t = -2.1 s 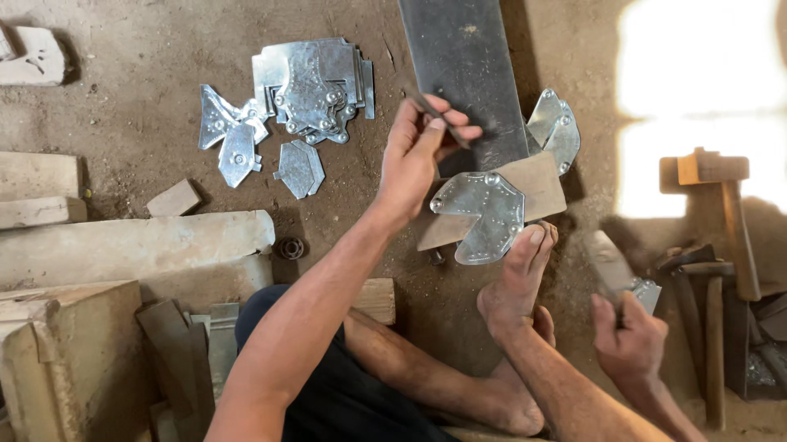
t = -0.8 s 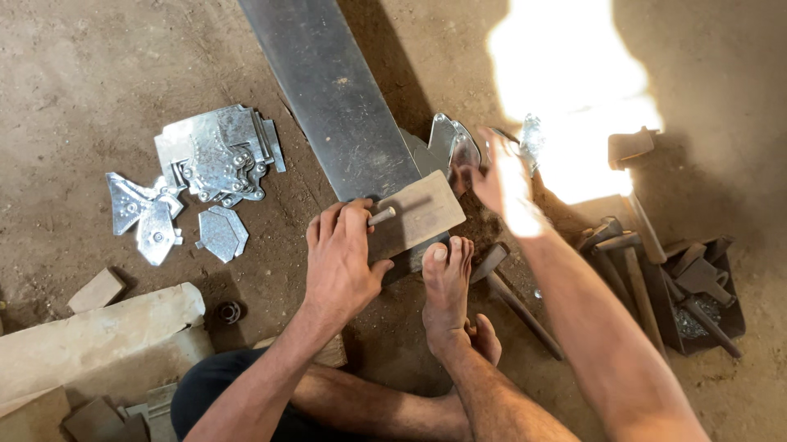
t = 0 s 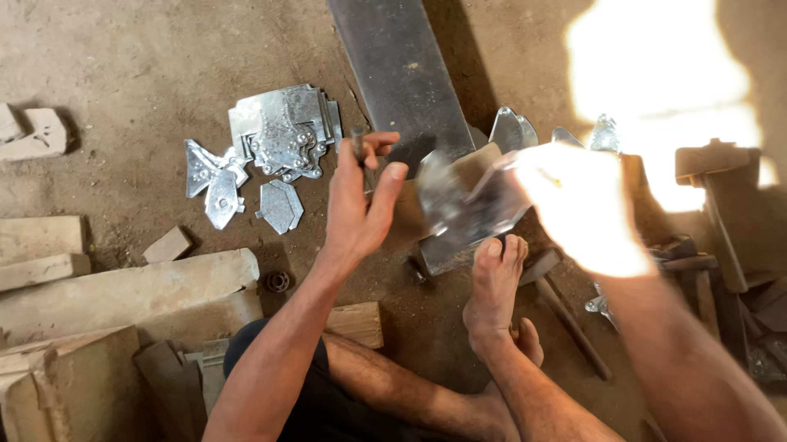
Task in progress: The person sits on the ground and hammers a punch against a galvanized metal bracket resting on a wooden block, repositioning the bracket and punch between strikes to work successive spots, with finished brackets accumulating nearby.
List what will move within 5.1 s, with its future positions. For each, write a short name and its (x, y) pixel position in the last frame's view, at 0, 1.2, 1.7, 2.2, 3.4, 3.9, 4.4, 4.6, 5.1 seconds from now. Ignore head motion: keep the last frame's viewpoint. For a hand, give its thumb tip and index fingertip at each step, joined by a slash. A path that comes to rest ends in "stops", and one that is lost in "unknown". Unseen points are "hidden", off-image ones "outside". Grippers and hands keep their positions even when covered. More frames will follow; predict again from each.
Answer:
steel hammer with wooden handle: (556, 300) (535, 269) (549, 265) (618, 203) (596, 195) (593, 193) (589, 197) (558, 196) (552, 209)
steel punch rod: (363, 157) (434, 177) (421, 182) (420, 192) (429, 189) (432, 193) (430, 198) stops
V-shaped galvanized bracket: (470, 206) (392, 215) stops
left hand: (416, 175)/(383, 158) (427, 181)/(438, 171) (415, 186)/(418, 171) (411, 200)/(417, 183) (417, 197)/(426, 177) (417, 199)/(427, 183) stops
right hand: (521, 171)/(519, 163) (501, 265)/(520, 250) (425, 240)/(423, 200) (426, 252)/(423, 225) (432, 252)/(431, 221) (493, 228)/(492, 213) (484, 235)/(484, 220) (486, 237)/(487, 223) (502, 245)/(502, 244)

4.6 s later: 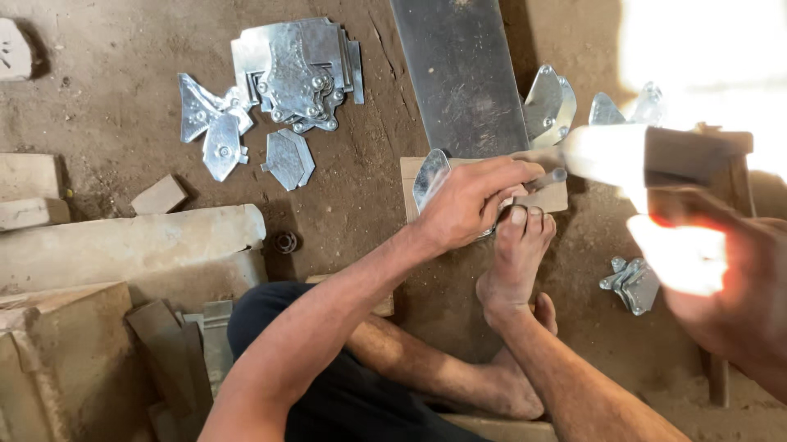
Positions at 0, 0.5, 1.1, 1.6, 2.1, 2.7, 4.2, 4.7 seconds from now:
steel hammer with wooden handle: (652, 178) (642, 194) (773, 187) (760, 199) (670, 196) (714, 277) (626, 198) (630, 203)
steel punch rod: (539, 183) (543, 186) (542, 164) (554, 175) (551, 170) (486, 152) (536, 175) (539, 180)
V-shaped galvanized bracket: (449, 193) (449, 193) (449, 193) (449, 193) (449, 193) (511, 191) (490, 208) (490, 208)
left hand: (514, 187)/(536, 167) (522, 186)/(541, 167) (525, 172)/(545, 153) (532, 181)/(553, 161) (529, 169)/(548, 150) (513, 195)/(477, 160) (514, 180)/(546, 158) (519, 184)/(544, 162)
right hand: (636, 247)/(634, 224) (654, 258)/(645, 254) (668, 262)/(673, 257) (708, 284)/(706, 287) (659, 269)/(652, 289) (701, 307)/(669, 323) (638, 271)/(649, 265) (646, 270)/(651, 272)

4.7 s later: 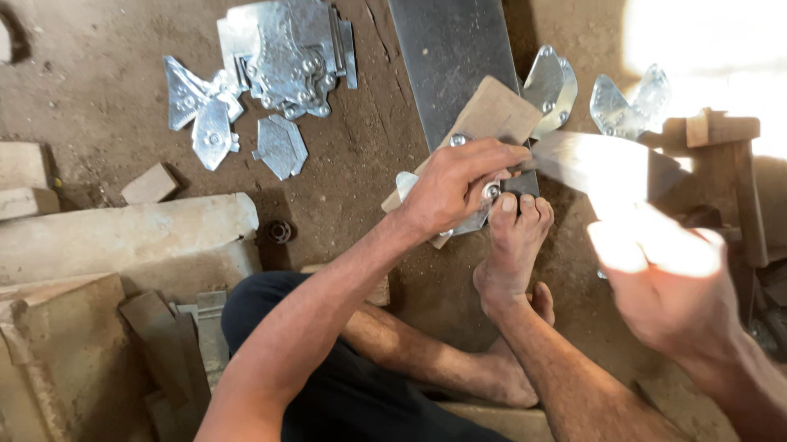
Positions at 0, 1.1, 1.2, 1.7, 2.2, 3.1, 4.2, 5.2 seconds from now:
steel hammer with wooden handle: (611, 192) (692, 192) (670, 205) (648, 218) (636, 185) (658, 210) hidden (663, 237)
steel punch rod: (519, 168) (529, 173) (530, 174) (510, 147) (523, 167) (514, 134) (454, 116) (528, 134)
flat wooden block: (473, 145) (473, 145) (473, 145) (473, 145) (473, 145) (473, 145) (537, 185) (511, 186)
V-shaped galvanized bracket: (465, 196) (465, 196) (465, 196) (465, 196) (465, 196) (465, 196) (534, 193) (490, 191)
left hand: (499, 173)/(523, 150) (504, 181)/(526, 158) (503, 180)/(526, 159) (496, 157)/(521, 141) (499, 174)/(524, 154) (508, 146)/(519, 140) (515, 159)/(461, 144) (521, 152)/(543, 137)
right hand: (627, 260)/(632, 262) (645, 250)/(639, 270) (638, 258)/(634, 271) (633, 251)/(619, 291) (629, 254)/(618, 283) (635, 235)/(626, 265) (595, 184)/(611, 144) (648, 265)/(647, 261)

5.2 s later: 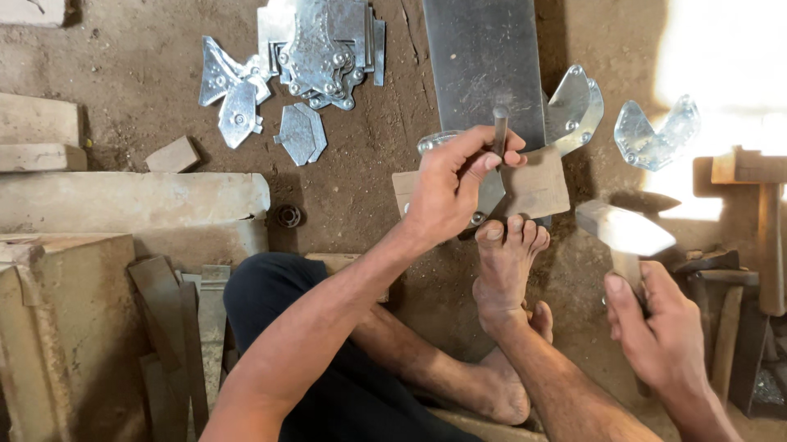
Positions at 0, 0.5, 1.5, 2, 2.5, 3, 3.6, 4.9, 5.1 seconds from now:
steel hammer with wooden handle: (627, 254) (607, 238) (640, 188) (648, 187) (653, 188) (662, 185) (600, 188) (641, 193) (691, 181)
steel punch rod: (499, 138) (481, 143) (491, 165) (496, 166) (500, 167) (505, 168) (497, 168) (505, 170) (502, 155)
left hand: (493, 155)/(512, 142) (479, 157)/(497, 143) (468, 175)/(486, 150) (473, 175)/(493, 150) (477, 175)/(495, 152) (477, 180)/(498, 155) (474, 184)/(501, 156) (485, 178)/(503, 155) (484, 173)/(503, 149)
right hand: (608, 278)/(611, 276) (595, 269)/(589, 272) (611, 236)/(603, 244) (583, 227)/(588, 219) (476, 230)/(480, 200) (479, 219)/(482, 198) (474, 234)/(481, 201) (485, 228)/(481, 201) (481, 229)/(480, 204)

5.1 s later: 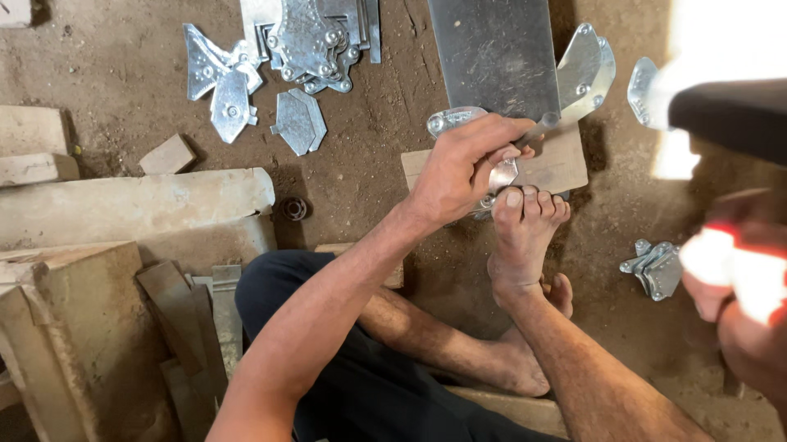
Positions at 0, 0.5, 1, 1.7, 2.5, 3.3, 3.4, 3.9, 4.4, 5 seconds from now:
steel hammer with wooden handle: (742, 147) (603, 226) (635, 263) (607, 213) (753, 184) (763, 147) (664, 145) (663, 146) (664, 150) (707, 164)
steel punch rod: (531, 134) (470, 42) (477, 71) (544, 50) (553, 132) (555, 133) (549, 133) (552, 135) (555, 139) (545, 121)
flat wooden block: (516, 163) (516, 163) (540, 139) (517, 135) stops
V-shaped galvanized bracket: (480, 160) (480, 160) (523, 148) (477, 152) stops
left hand: (511, 153)/(532, 127) (508, 115)/(485, 80) (532, 147)/(470, 110) (541, 95)/(555, 68) (523, 142)/(550, 118) (520, 145)/(548, 119) (518, 144)/(547, 117) (518, 147)/(548, 120) (521, 146)/(552, 123) (526, 130)/(549, 109)
right hand: (505, 210)/(506, 186) (599, 238)/(610, 238) (591, 113)/(594, 112) (593, 238)/(618, 218) (514, 216)/(528, 170) (515, 204)/(525, 171) (514, 205)/(522, 172) (511, 208)/(525, 168) (514, 209)/(528, 164) (518, 211)/(528, 167)

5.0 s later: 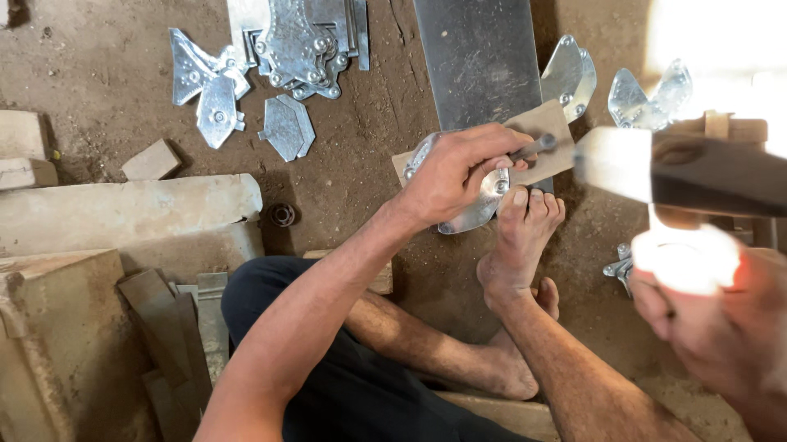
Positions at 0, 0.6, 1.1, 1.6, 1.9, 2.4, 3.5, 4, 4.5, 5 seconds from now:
steel hammer with wooden handle: (676, 194) (750, 184) (639, 182) (588, 253) (588, 253) (588, 253) (655, 220) (615, 209) (691, 150) (690, 140)
steel punch rod: (526, 150) (529, 162) (531, 159) (511, 95) (427, 51) (461, 54) (522, 104) (530, 135) (535, 140) (538, 143)
flat wooden block: (498, 153) (498, 153) (498, 153) (498, 153) (502, 158) (511, 170) stops
V-shaped galvanized bracket: (467, 184) (467, 184) (467, 184) (498, 174) (493, 125) (516, 154) (463, 156) stops
left hand: (508, 158)/(531, 140) (512, 169)/(532, 149) (511, 162)/(534, 143) (495, 169)/(480, 110) (490, 121)/(434, 93) (496, 107)/(460, 90) (520, 131)/(541, 112) (508, 146)/(540, 116) (506, 153)/(532, 124) (505, 157)/(533, 130)
right hand: (502, 231)/(511, 190) (494, 231)/(507, 188) (501, 224)/(514, 193) (594, 182)/(609, 169) (554, 125)/(566, 92) (593, 197)/(602, 184) (637, 249)/(640, 250) (563, 231)/(574, 205) (500, 231)/(513, 185) (499, 217)/(509, 183)

